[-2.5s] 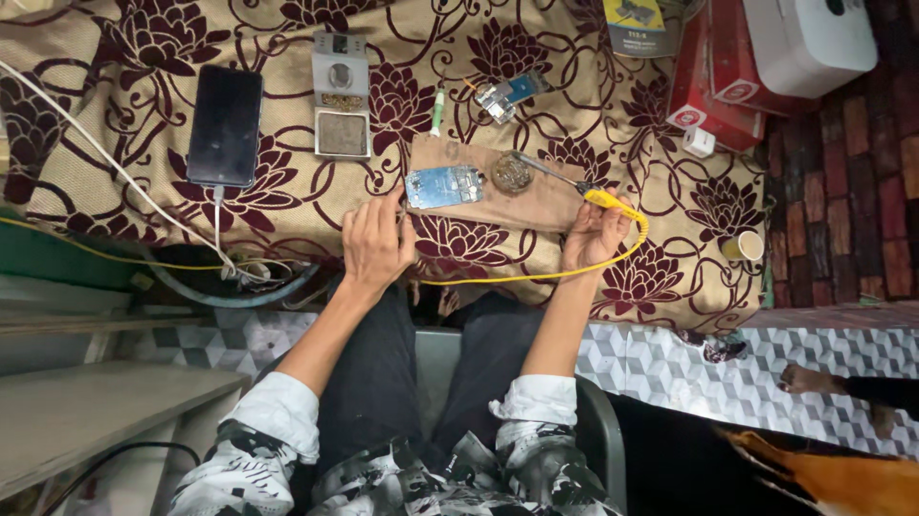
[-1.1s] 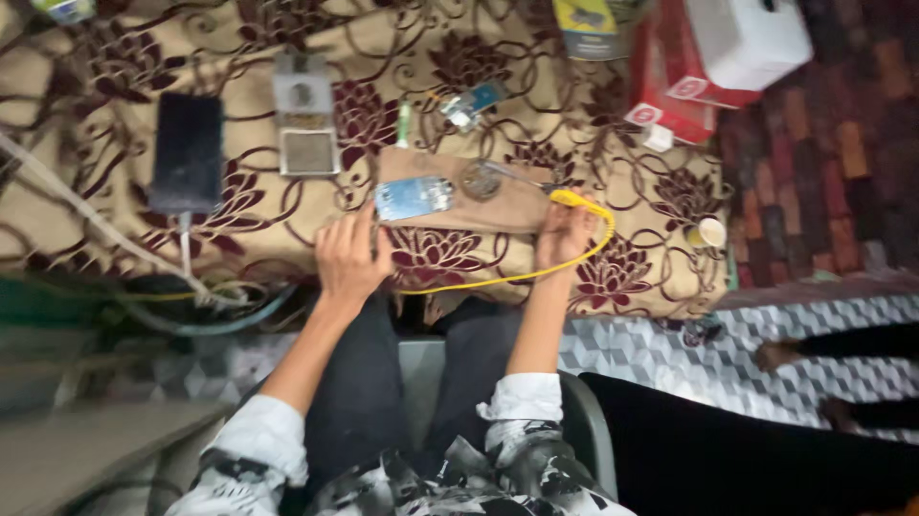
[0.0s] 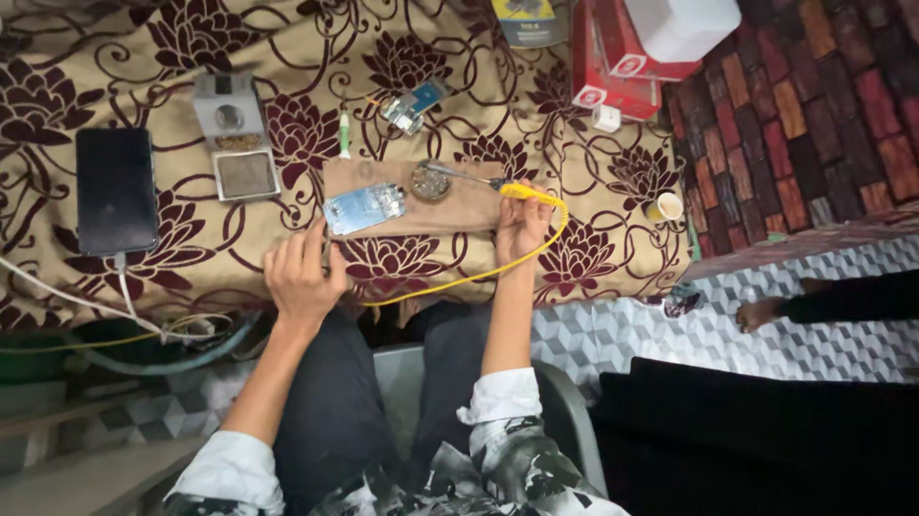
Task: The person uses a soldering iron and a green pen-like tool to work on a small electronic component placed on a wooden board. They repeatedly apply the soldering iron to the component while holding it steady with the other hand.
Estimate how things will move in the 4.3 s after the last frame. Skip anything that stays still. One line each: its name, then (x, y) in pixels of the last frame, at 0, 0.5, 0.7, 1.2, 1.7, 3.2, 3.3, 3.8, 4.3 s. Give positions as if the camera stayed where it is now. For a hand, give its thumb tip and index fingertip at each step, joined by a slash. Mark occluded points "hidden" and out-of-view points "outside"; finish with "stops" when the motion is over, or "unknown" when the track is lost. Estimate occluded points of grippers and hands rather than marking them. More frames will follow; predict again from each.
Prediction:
left hand: (332, 245)/(321, 217) (331, 248)/(320, 219) (330, 247)/(321, 218) (329, 251)/(319, 223) (318, 238)/(300, 279) outside outside (454, 420)/(459, 391) (332, 252)/(290, 213)
right hand: (536, 194)/(540, 182) (536, 197)/(538, 184) (536, 198)/(539, 184) (536, 193)/(539, 181) (538, 188)/(539, 174) (527, 180)/(524, 161) (525, 182)/(520, 162) (525, 183)/(519, 162) (528, 187)/(528, 176)

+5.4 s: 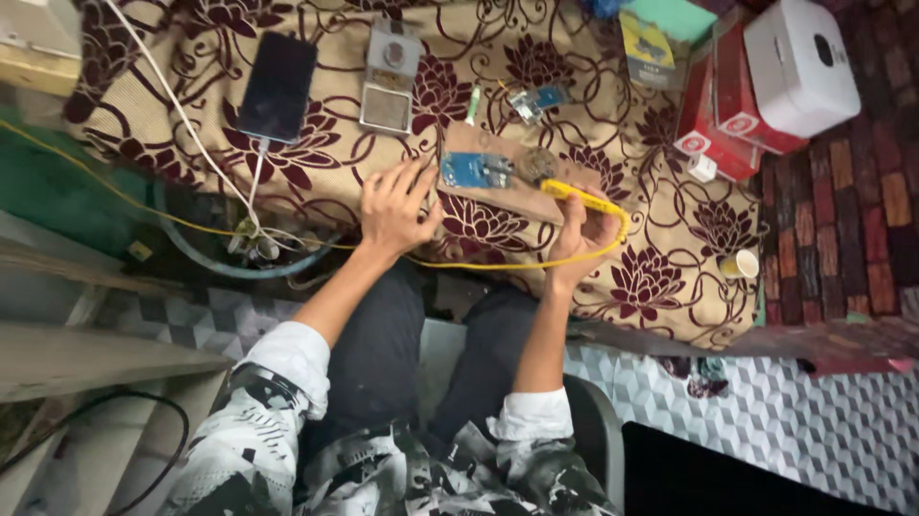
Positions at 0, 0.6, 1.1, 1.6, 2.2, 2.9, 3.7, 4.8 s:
yellow soldering iron: (554, 188) (580, 176) (555, 179) (551, 186) (552, 182) (547, 180) stops
left hand: (438, 199)/(433, 165) (437, 197)/(432, 165) (435, 198)/(427, 165) (331, 114)/(307, 85) (303, 77)/(236, 25) (301, 81)/(240, 36) (300, 85)/(238, 36) (305, 91)/(271, 54)
right hand: (579, 196)/(593, 189) (611, 181)/(623, 174) (581, 181)/(589, 175) (576, 188)/(586, 184) (573, 186)/(584, 182) (565, 184)/(575, 179) stops

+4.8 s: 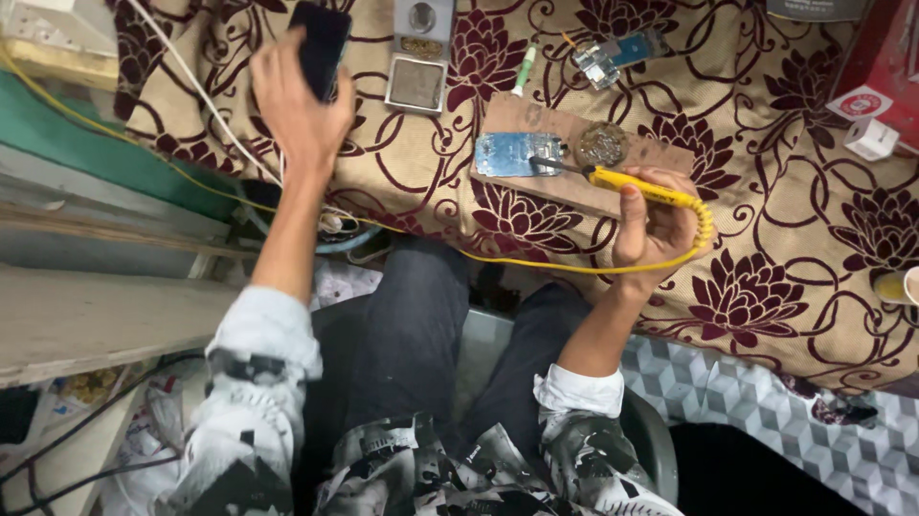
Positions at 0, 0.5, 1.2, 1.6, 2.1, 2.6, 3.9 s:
left hand: (339, 73)/(298, 36) (439, 179)/(446, 158) (437, 186)/(451, 158) (442, 192)/(452, 161) (441, 195)/(453, 159) (442, 192)/(456, 155) (455, 193)/(464, 152)
right hand: (631, 184)/(647, 176) (626, 187)/(643, 179) (623, 187)/(637, 179) (626, 189)/(640, 181) (618, 192)/(633, 184) (615, 194)/(632, 179) (615, 186)/(633, 172)

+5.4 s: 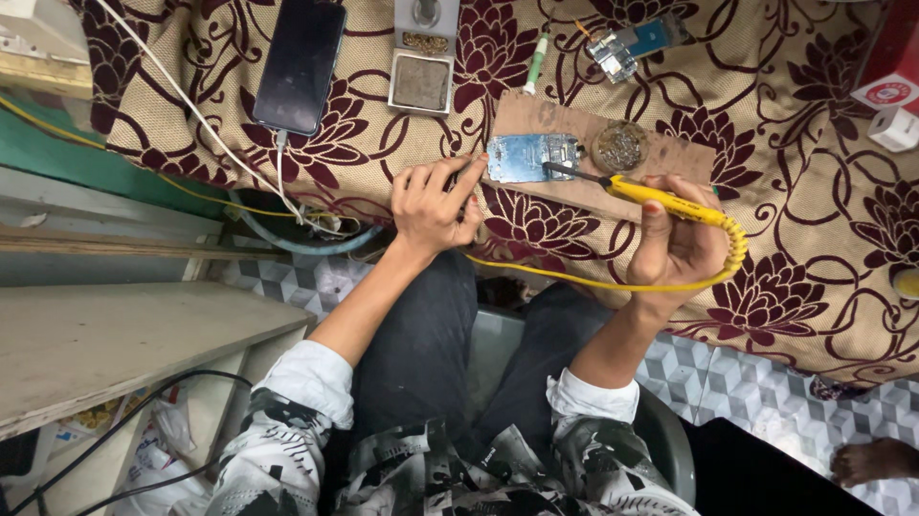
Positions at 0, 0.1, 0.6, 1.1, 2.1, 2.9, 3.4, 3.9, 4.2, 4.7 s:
right hand: (650, 197)/(671, 180) (650, 197)/(670, 180) (650, 198)/(670, 181) (649, 198)/(669, 182) (643, 199)/(662, 185) (630, 201)/(649, 187) (638, 203)/(658, 188) stops

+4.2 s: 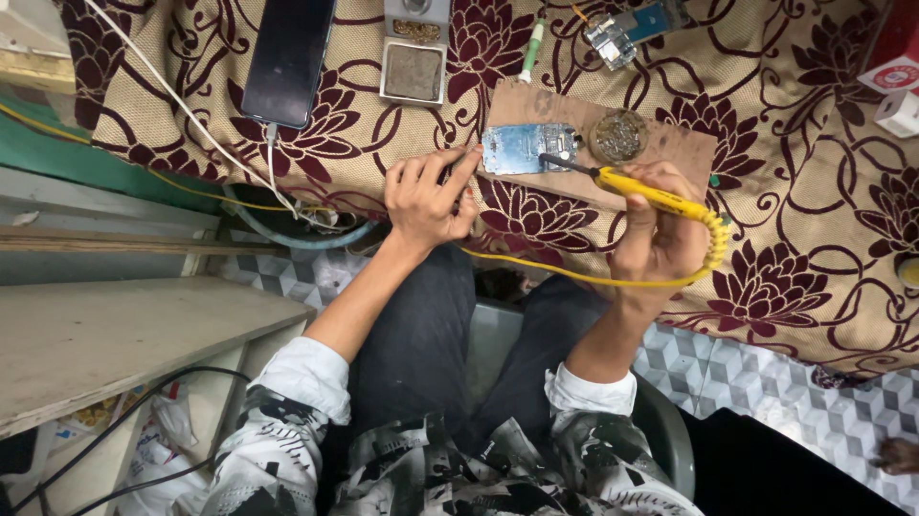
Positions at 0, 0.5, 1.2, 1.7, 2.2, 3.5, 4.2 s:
yellow soldering iron: (613, 179) (616, 178) (617, 178) (617, 178) (617, 179) (690, 162) (451, 30)
left hand: (466, 190)/(477, 145) (466, 190)/(476, 146) (465, 189)/(476, 145) (467, 189)/(477, 145) (464, 190)/(475, 146) (472, 193)/(479, 148) (490, 186)/(493, 147)
right hand: (634, 191)/(650, 180) (638, 188)/(653, 176) (637, 190)/(656, 175) (638, 189)/(658, 174) (637, 191)/(658, 177) (726, 187)/(744, 184) (465, 52)/(479, 33)

